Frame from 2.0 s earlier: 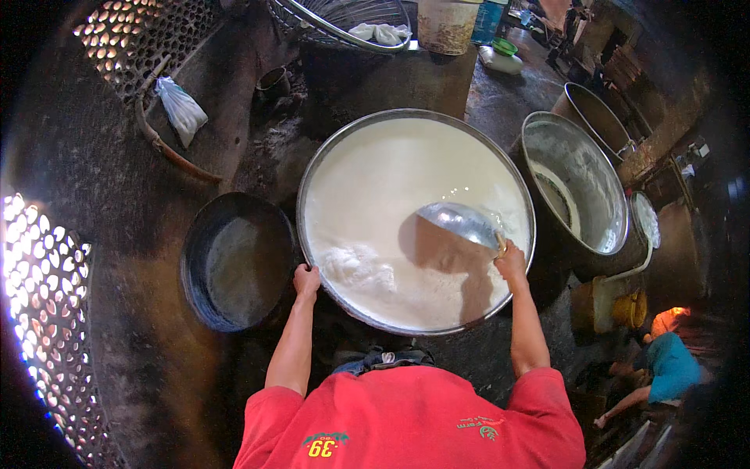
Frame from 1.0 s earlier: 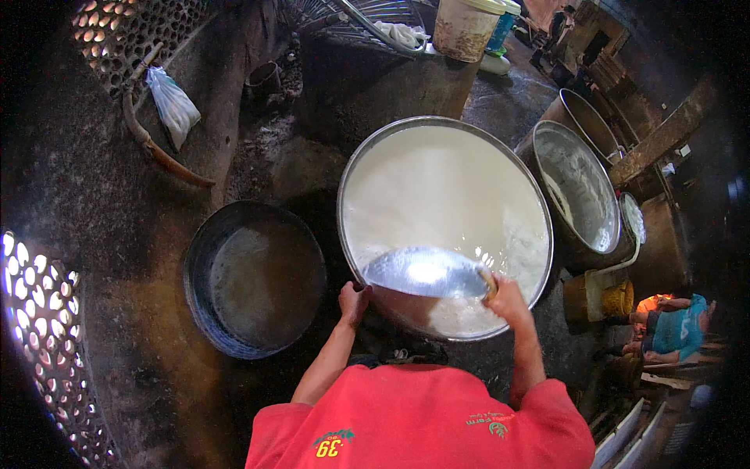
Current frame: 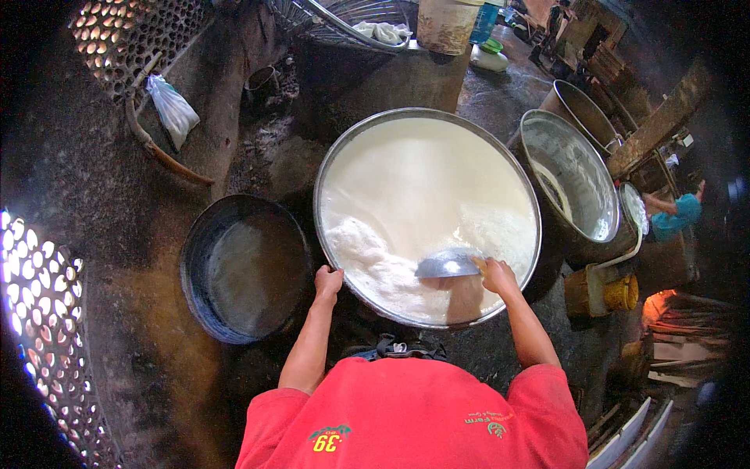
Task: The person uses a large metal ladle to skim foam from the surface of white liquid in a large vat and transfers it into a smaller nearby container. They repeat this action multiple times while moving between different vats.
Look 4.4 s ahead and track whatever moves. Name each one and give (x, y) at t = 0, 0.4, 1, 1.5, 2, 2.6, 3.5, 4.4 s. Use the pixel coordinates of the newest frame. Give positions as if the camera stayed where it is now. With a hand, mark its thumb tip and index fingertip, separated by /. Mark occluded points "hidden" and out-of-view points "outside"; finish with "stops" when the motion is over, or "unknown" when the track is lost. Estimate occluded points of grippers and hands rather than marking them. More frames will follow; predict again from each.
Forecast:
large metal ladle with wooden handle: (450, 264) (489, 273) (464, 224) (416, 260) (400, 252) (406, 230) (506, 255) (427, 253)
right hand: (489, 278)/(477, 260) (542, 286)/(537, 266) (504, 255)/(507, 243) (456, 289)/(460, 275) (456, 279)/(459, 256) (455, 239)/(441, 222) (553, 277)/(554, 256) (465, 280)/(469, 270)

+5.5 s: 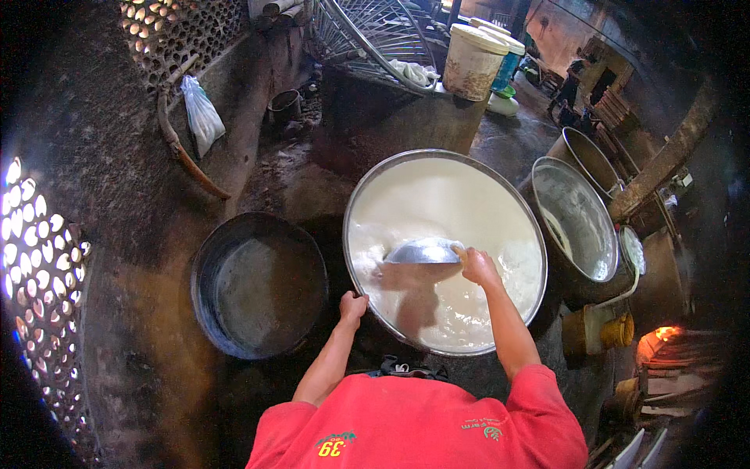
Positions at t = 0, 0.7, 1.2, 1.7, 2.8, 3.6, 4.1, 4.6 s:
large metal ladle with wooden handle: (424, 252) (484, 306) (515, 247) (464, 274) (420, 229) (469, 305) (516, 279) (476, 266)
right hand: (470, 269)/(455, 247) (525, 317)/(524, 307) (545, 283)/(551, 267) (496, 303)/(500, 294) (463, 260)/(466, 239) (503, 322)/(502, 310) (557, 306)/(558, 288) (509, 299)/(512, 289)

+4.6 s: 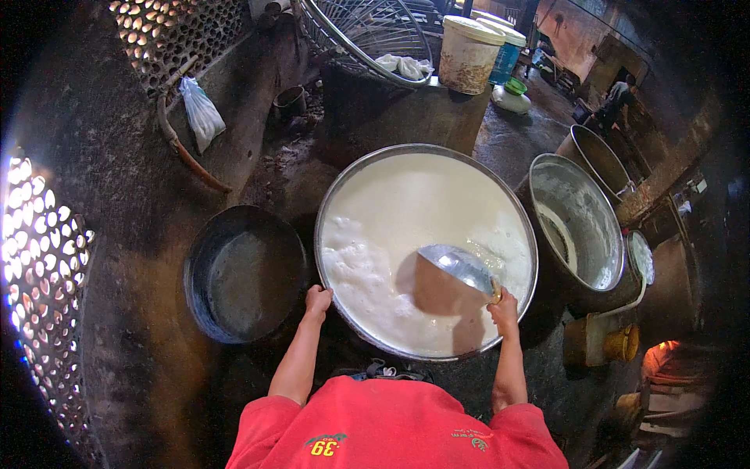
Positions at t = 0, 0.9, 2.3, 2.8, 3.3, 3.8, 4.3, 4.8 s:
large metal ladle with wooden handle: (458, 267) (383, 289) (474, 309) (487, 255) (427, 286) (388, 295) (400, 240) (439, 294)
right hand: (491, 305)/(496, 294) (434, 330)/(439, 312) (523, 335)/(524, 317) (514, 295)/(520, 283) (463, 323)/(467, 311) (434, 337)/(441, 319) (443, 263)/(446, 245) (475, 314)/(476, 302)

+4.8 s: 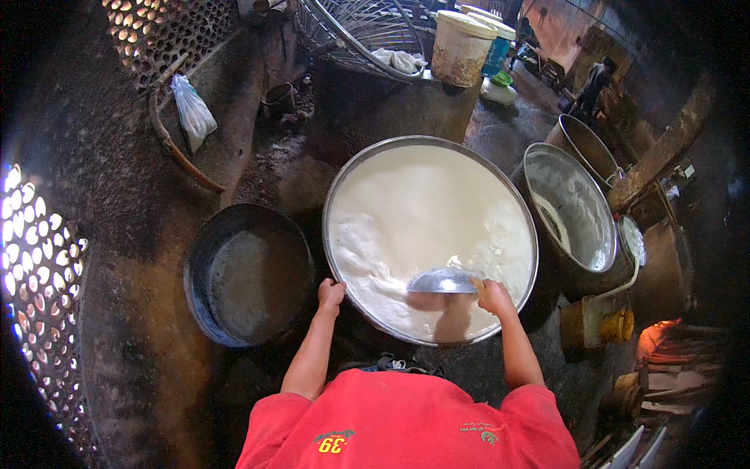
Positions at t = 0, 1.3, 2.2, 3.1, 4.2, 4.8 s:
large metal ladle with wooden handle: (445, 281) (453, 262) (390, 271) (457, 344) (635, 358) (637, 212)
left hand: (344, 283)/(340, 283) (332, 288)/(330, 290) (332, 318)/(331, 320) (324, 373)/(324, 374) (501, 316)/(501, 317) (531, 235)/(519, 238)
right hand: (482, 298)/(482, 286) (488, 295)/(489, 282) (435, 317)/(444, 297) (505, 375)/(511, 350) (608, 359)/(605, 365) (616, 233)/(616, 238)

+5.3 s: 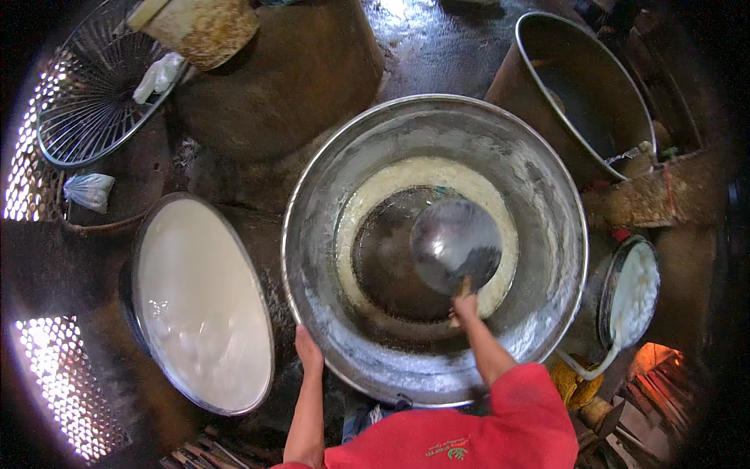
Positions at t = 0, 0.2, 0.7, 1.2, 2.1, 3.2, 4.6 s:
large metal ladle with wooden handle: (456, 247) (474, 210) (420, 272) (434, 269) (529, 309) (408, 271) (469, 215)
left hand: (300, 327)/(309, 323) (294, 334)/(302, 330) (287, 345)/(293, 343) (298, 324)/(300, 321) (305, 311)/(304, 310) (303, 325)/(298, 327) (304, 323)/(300, 325)
right hand: (456, 298)/(458, 296) (494, 253)/(501, 251) (438, 305)/(440, 305) (419, 328)/(424, 327) (478, 365)/(480, 364) (412, 324)/(415, 322) (494, 262)/(502, 254)

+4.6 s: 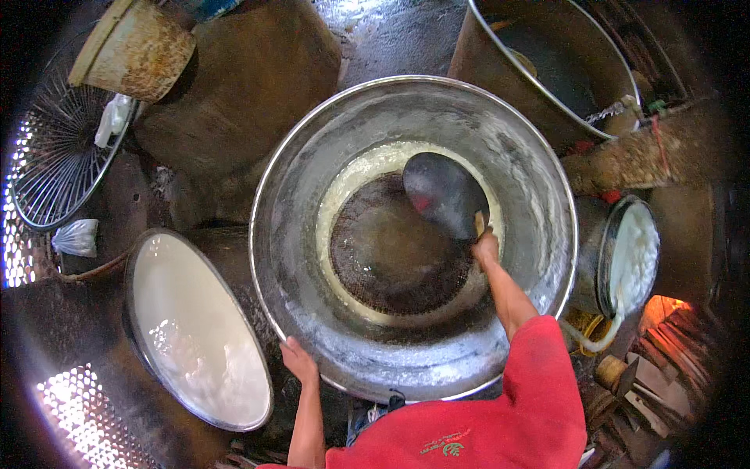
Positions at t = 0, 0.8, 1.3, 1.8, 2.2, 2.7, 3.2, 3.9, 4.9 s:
large metal ladle with wooden handle: (446, 197) (389, 255) (515, 312) (543, 290) (440, 188) (410, 261) (437, 241) (568, 295) (393, 259)
left hand: (290, 337)/(289, 338) (290, 339)/(290, 342) (292, 319)/(293, 318) (293, 322)/(293, 323) (291, 336)/(290, 337) (293, 343)/(293, 344) (295, 324)/(298, 327) (302, 320)/(304, 324) (291, 338)/(292, 340)
right hand: (479, 244)/(486, 233) (394, 312)/(396, 311) (453, 367)/(456, 366) (486, 341)/(491, 340) (480, 228)/(486, 218) (430, 303)/(429, 301) (421, 311)/(426, 310) (510, 342)/(510, 343) (402, 308)/(402, 312)

